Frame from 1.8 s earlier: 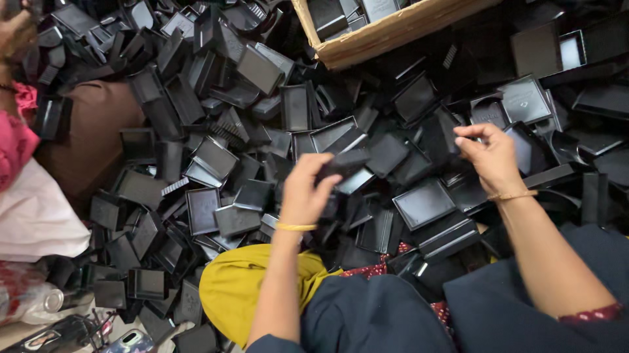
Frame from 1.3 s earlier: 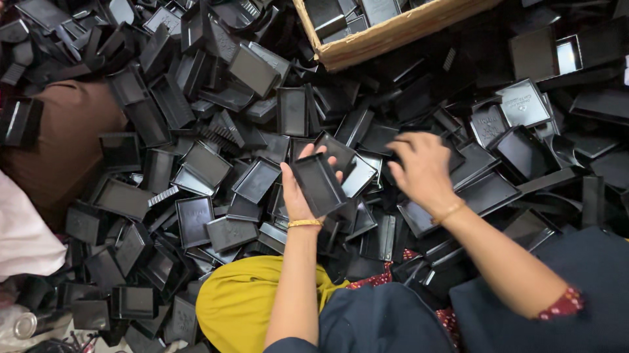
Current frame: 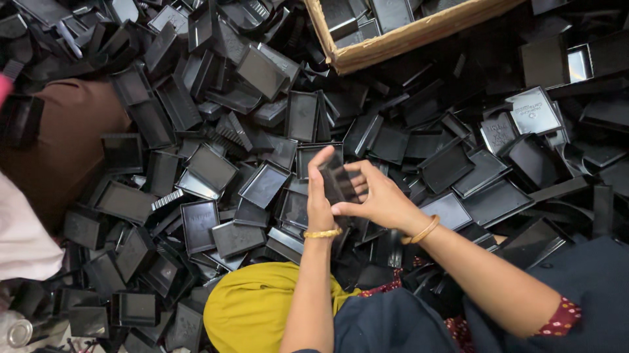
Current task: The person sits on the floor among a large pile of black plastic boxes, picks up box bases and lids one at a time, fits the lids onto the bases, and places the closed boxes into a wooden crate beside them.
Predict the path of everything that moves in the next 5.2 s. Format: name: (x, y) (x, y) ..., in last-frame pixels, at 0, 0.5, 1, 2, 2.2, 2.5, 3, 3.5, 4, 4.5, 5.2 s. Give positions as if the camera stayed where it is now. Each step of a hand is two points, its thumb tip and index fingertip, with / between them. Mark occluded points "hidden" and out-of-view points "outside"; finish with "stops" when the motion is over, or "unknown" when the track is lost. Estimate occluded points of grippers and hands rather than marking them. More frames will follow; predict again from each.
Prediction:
black plastic box base: (331, 182) (334, 147) hidden hidden hidden hidden hidden hidden hidden hidden hidden
black plastic box lid: (339, 182) (336, 145) hidden hidden hidden hidden hidden hidden hidden hidden hidden
black ribbed plastic box lid: hidden hidden (331, 171) (332, 200) (329, 196) (377, 26) hidden hidden hidden hidden hidden
black plastic box base: hidden hidden (360, 154) (332, 194) (330, 191) (377, 25) hidden hidden hidden hidden hidden
black ribbed plastic box lid: hidden hidden hidden hidden hidden hidden (334, 187) (318, 182) (334, 191) (375, 39) hidden
black plastic box base: hidden hidden hidden hidden hidden hidden (381, 150) (330, 176) (335, 187) (375, 38) hidden
black plastic box base: hidden hidden hidden (325, 158) (325, 158) (325, 158) (325, 158) (325, 158) (325, 158) (325, 158) (317, 174)
left hand: (309, 171)/(329, 152) (307, 165)/(309, 164) (320, 174)/(316, 151) (290, 167)/(314, 176) (280, 169)/(301, 176) (329, 199)/(325, 210) (315, 177)/(317, 161) (288, 163)/(300, 143) (293, 163)/(312, 170) (346, 171)/(340, 179) (281, 160)/(298, 143)
right hand: (339, 209)/(343, 174) (352, 162)/(359, 160) (382, 149)/(348, 136) (355, 212)/(342, 202) (342, 214)/(349, 192) (402, 58)/(390, 49) (375, 168)/(380, 123) (336, 206)/(341, 171) (352, 212)/(341, 193) (386, 69)/(377, 56) (394, 148)/(393, 132)

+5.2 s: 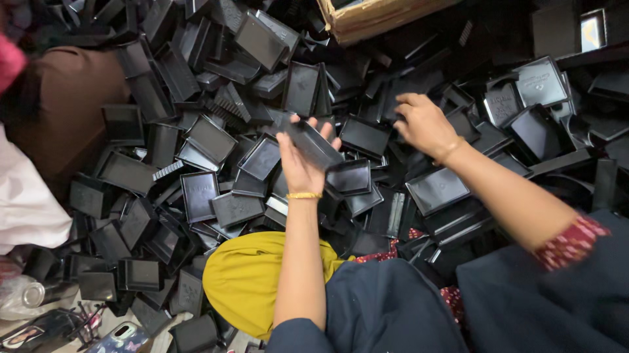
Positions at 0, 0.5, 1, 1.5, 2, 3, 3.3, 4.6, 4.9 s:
black plastic box base: (314, 145) (340, 165) (345, 155) (360, 146) hidden hidden hidden hidden hidden
black plastic box base: (261, 158) (261, 158) (261, 158) (261, 158) (279, 156) (314, 151) (367, 145) hidden hidden
black plastic box lid: hidden hidden hidden hidden hidden (366, 119) (375, 148) hidden hidden
left hand: (281, 136)/(298, 119) (325, 143)/(337, 130) (322, 133)/(334, 122) (348, 114)/(325, 131) (299, 156)/(279, 133) (304, 148)/(293, 120) (349, 120)/(363, 119) (426, 143)/(427, 129) (392, 141)/(392, 131)
right hand: (396, 125)/(396, 109) (344, 176)/(351, 128) (350, 182)/(351, 141) (368, 173)/(367, 152) (441, 42)/(431, 40) (372, 143)/(376, 118) (368, 167)/(383, 139) (450, 24)/(435, 22) (431, 136)/(425, 116)

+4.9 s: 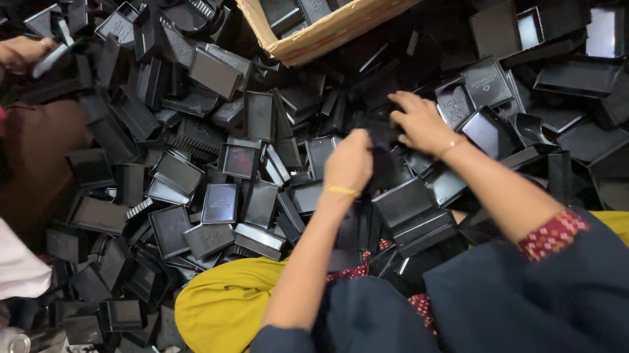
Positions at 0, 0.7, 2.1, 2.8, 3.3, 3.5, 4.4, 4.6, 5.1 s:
black plastic box base: (378, 147) (331, 176) (338, 182) hidden hidden hidden hidden hidden hidden
black plastic box lid: (403, 203) (392, 187) (337, 188) hidden hidden hidden hidden hidden hidden
black plastic box base: (240, 160) (240, 160) (240, 160) (249, 161) (331, 181) (333, 180) (327, 188) (313, 105) hidden
black ribbed plastic box lid: hidden hidden hidden (398, 202) (351, 171) (357, 173) (327, 195) (315, 108) hidden
left hand: (363, 149)/(363, 138) (317, 163)/(322, 143) (307, 150)/(301, 171) (292, 154)/(288, 147) (333, 179)/(327, 145) (308, 156)/(326, 145) (282, 166)/(305, 178) (274, 139)/(276, 136) (249, 119)/(248, 77)
right hand: (403, 138)/(394, 120) (386, 153)/(373, 133) (344, 198)/(348, 181) (415, 216)/(377, 192) (356, 185)/(355, 163) (359, 189)/(369, 156) (338, 208)/(342, 187) (328, 111)/(360, 114) (410, 252)/(366, 204)

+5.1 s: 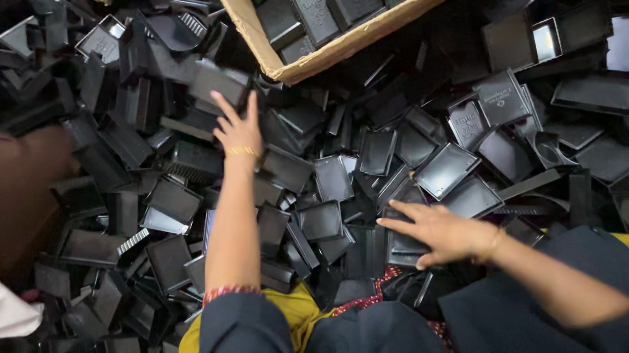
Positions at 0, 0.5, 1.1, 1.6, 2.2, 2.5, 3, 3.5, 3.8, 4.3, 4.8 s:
black ribbed plastic box lid: hidden (430, 190) (370, 198) (343, 230) hidden hidden hidden hidden hidden hidden hidden
black plastic box base: hidden hidden (361, 198) (343, 224) hidden hidden hidden hidden hidden hidden hidden
black plastic box base: hidden hidden hidden hidden (330, 171) (349, 193) (360, 201) (366, 200) (364, 198) (353, 207) hidden
black ribbed plastic box lid: hidden hidden hidden (372, 201) (371, 193) (385, 175) (371, 198) (374, 197) (370, 196) (353, 211) hidden
left hand: (246, 131)/(244, 87) (344, 232)/(361, 191) (345, 184)/(366, 156) (296, 198)/(316, 206) (326, 165)/(301, 142) (341, 187)/(330, 158) (335, 173)/(353, 151) (341, 177)/(360, 155) (336, 181)/(355, 161) (325, 184)/(315, 199) (288, 192)/(291, 178)
right hand: (419, 269)/(372, 220) (421, 208)/(420, 164) (377, 214)/(381, 171) (354, 251)/(357, 224) (397, 191)/(394, 176) (387, 201)/(404, 180) (373, 213)/(375, 172) (384, 209)/(384, 171) (378, 218)/(373, 181) (368, 223)/(362, 206) (329, 183)/(317, 181)

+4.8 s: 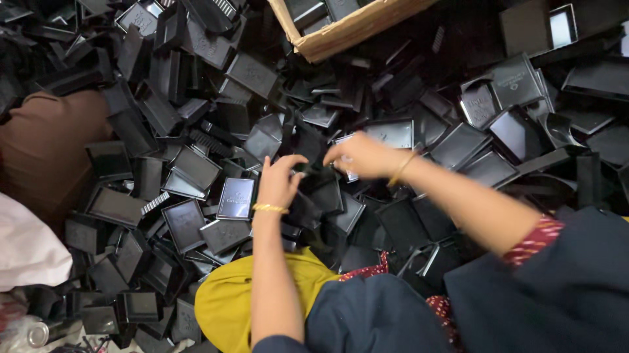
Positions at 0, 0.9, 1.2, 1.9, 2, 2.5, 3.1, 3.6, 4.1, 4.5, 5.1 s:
black plastic box base: hidden (289, 146) (321, 187) (322, 175) (321, 179) (320, 180) hidden hidden hidden hidden hidden
black ribbed plastic box lid: hidden (336, 135) (334, 165) (326, 173) (326, 176) (321, 186) hidden hidden hidden hidden hidden
black ribbed plastic box lid: hidden hidden hidden hidden hidden hidden hidden (405, 126) (356, 189) (353, 177) (329, 194)
left hand: (300, 174)/(304, 161) (275, 167)/(272, 150) (295, 151)/(315, 137) (278, 157)/(305, 141) (277, 158)/(306, 141) (281, 147)/(288, 160) (207, 135)/(197, 112) (312, 163)/(307, 135) (315, 162)/(319, 153) (306, 155)/(338, 137) (282, 163)/(305, 177)
right hand: (340, 167)/(329, 165) (354, 137)/(349, 121) (345, 153)/(334, 126) (321, 197)/(321, 159) (326, 199)/(324, 163) (331, 186)/(333, 172) (390, 136)/(389, 113) (412, 143)/(408, 103) (347, 213)/(352, 155) (346, 184)/(353, 146) (339, 216)/(348, 195)

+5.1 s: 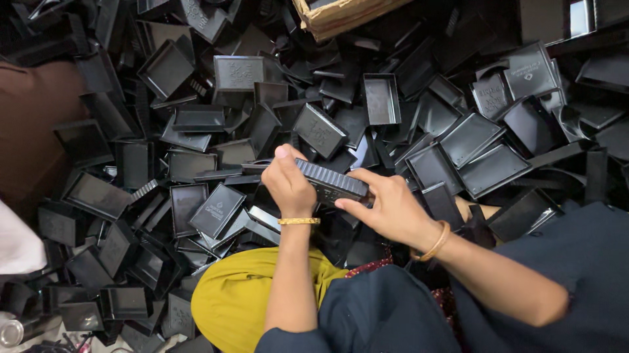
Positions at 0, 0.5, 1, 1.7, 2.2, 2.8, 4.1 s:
black plastic box base: hidden hidden (320, 159) (334, 173) hidden hidden hidden
black ribbed plastic box lid: (381, 99) (364, 121) (353, 135) (333, 179) hidden hidden hidden
black plastic box base: hidden hidden (302, 117) (302, 117) (308, 134) (315, 154) hidden
black plastic box lid: hidden hidden hidden (383, 112) (383, 112) (351, 104) hidden
left hand: (282, 150)/(304, 165) (337, 123)/(297, 99) (282, 134)/(309, 123) (288, 138)/(306, 154) (312, 111)/(310, 100) (286, 138)/(290, 116) (305, 116)/(297, 116)
right hand: (341, 207)/(349, 185) (366, 115)/(348, 113) (349, 143)/(344, 123) (346, 199)/(351, 176) (404, 1)/(386, 2) (356, 117)/(365, 99) (393, 16)/(379, 27)

